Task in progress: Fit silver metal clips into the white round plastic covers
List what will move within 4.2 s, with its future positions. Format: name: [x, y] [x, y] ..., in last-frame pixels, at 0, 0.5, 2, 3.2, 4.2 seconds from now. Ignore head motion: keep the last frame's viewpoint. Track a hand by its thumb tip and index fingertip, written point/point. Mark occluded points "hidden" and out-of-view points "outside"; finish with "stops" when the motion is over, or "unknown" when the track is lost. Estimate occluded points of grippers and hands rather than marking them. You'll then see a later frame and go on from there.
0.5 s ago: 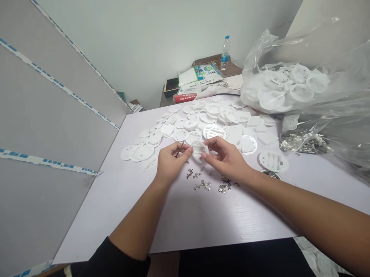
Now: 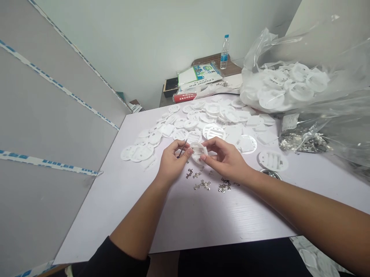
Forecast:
white round plastic cover: [198, 152] [205, 161] [209, 164] [207, 156] [210, 156]
small screwdriver: [182, 148] [189, 155] hidden [193, 160] hidden
left hand: [194, 149]/[189, 150] [200, 154]/[197, 155] [186, 167]/[194, 168] [208, 163]/[203, 160] [204, 162]/[203, 162]
right hand: [199, 157]/[201, 149] [197, 181]/[193, 149] [208, 173]/[206, 162] [209, 143]/[202, 155] [205, 147]/[211, 160]

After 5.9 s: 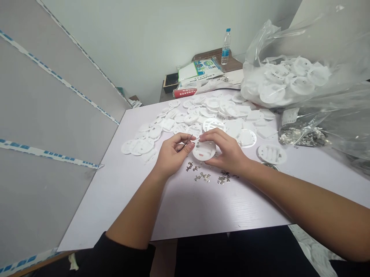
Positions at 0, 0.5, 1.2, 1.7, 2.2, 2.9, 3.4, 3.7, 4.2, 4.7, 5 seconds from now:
small screwdriver: [184, 145] [186, 147] [189, 151] [188, 149] [188, 151] [186, 148] [184, 145] [184, 144] [186, 148] hidden hidden
left hand: [196, 144]/[193, 142] [196, 146]/[195, 148] [198, 149]/[196, 149] [195, 148]/[197, 146] [196, 150]/[193, 145] [199, 149]/[195, 149] [198, 152]/[192, 151] [199, 153]/[192, 152] [195, 149]/[195, 145] [192, 155]/[202, 155] [193, 155]/[203, 155]
right hand: [202, 155]/[200, 143] [202, 153]/[201, 142] [206, 151]/[202, 142] [203, 151]/[199, 133] [206, 156]/[192, 139] [205, 155]/[198, 132] [204, 163]/[204, 131] [203, 163]/[203, 134] [209, 155]/[194, 142] [209, 158]/[197, 148] [210, 157]/[197, 149]

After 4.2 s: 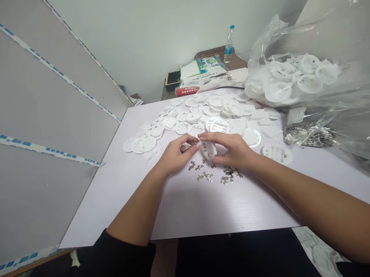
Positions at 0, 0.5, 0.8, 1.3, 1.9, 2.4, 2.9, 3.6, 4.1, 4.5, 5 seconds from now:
white round plastic cover: [209, 150] [209, 152] [209, 152] [209, 152] [210, 152] [209, 152] [210, 151] [208, 146] [222, 128] [305, 44] hidden
small screwdriver: [188, 147] hidden hidden hidden hidden hidden [200, 155] [185, 145] [186, 143] [187, 142] [190, 146]
left hand: [198, 148]/[198, 144] [195, 154]/[205, 154] [195, 154]/[205, 154] [196, 154]/[205, 154] [193, 154]/[203, 155] [193, 157]/[203, 157] [195, 154]/[203, 156] [204, 149]/[199, 153] [198, 140]/[197, 143] [198, 139]/[198, 143] [201, 142]/[200, 147]
right hand: [212, 155]/[197, 141] [212, 157]/[199, 147] [212, 157]/[200, 148] [212, 157]/[200, 147] [212, 157]/[204, 152] [210, 158]/[207, 154] [211, 156]/[208, 152] [204, 144]/[208, 151] [219, 119]/[227, 136] [299, 52]/[295, 54] [229, 143]/[229, 132]

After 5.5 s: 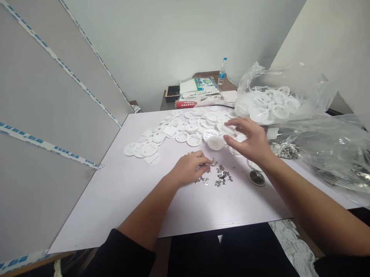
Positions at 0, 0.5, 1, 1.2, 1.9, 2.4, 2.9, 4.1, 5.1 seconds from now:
white round plastic cover: [216, 142] [214, 138] [216, 137] [216, 138] [212, 142] [206, 147] [206, 148] [204, 153] [207, 160]
small screwdriver: hidden hidden hidden hidden [190, 145] [184, 144] [187, 148] [190, 148] [198, 158]
left hand: [208, 167]/[212, 165] [213, 166]/[217, 164] [207, 162]/[211, 166] [207, 157]/[208, 162] [200, 145]/[198, 149] [193, 145]/[195, 145] [192, 145]/[192, 146] [198, 148]/[194, 149] [196, 158]/[201, 159]
right hand: [224, 136]/[224, 127] [219, 129]/[217, 139] [218, 131]/[221, 141] [216, 133]/[217, 140] [208, 143]/[211, 140] [207, 148]/[209, 145] [205, 150]/[206, 145] [205, 157]/[202, 152] [204, 171]/[201, 155]

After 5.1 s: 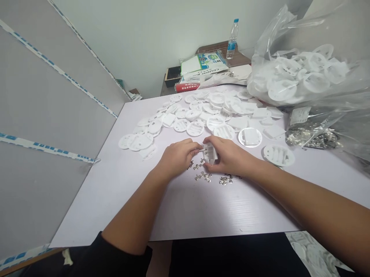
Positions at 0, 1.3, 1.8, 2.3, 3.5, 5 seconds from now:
white round plastic cover: [209, 153] [209, 152] [210, 152] [209, 153] [211, 140] [214, 132]
small screwdriver: [198, 150] [197, 151] [198, 153] hidden hidden [181, 149]
left hand: [196, 151]/[202, 152] [195, 152]/[203, 152] [196, 153]/[204, 154] [197, 154]/[202, 157] [208, 149]/[203, 149] [183, 155]/[187, 158]
right hand: [206, 166]/[203, 146] [206, 164]/[203, 146] [206, 164]/[203, 146] [206, 164]/[202, 146] [212, 134]/[214, 148] [214, 142]/[213, 127]

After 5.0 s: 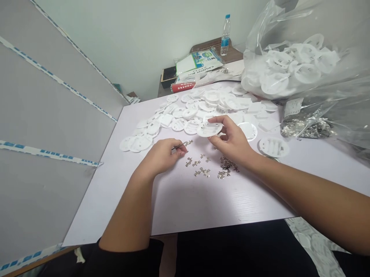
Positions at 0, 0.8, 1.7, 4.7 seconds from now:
white round plastic cover: [209, 129] [208, 129] [216, 119] [223, 107]
small screwdriver: [179, 148] [182, 146] [186, 141] [194, 151]
left hand: [182, 154]/[185, 156] [181, 151]/[183, 152] [191, 143]/[194, 143] unknown
right hand: [209, 138]/[208, 124] [209, 139]/[209, 123] [215, 127]/[218, 112] [221, 113]/[221, 104]

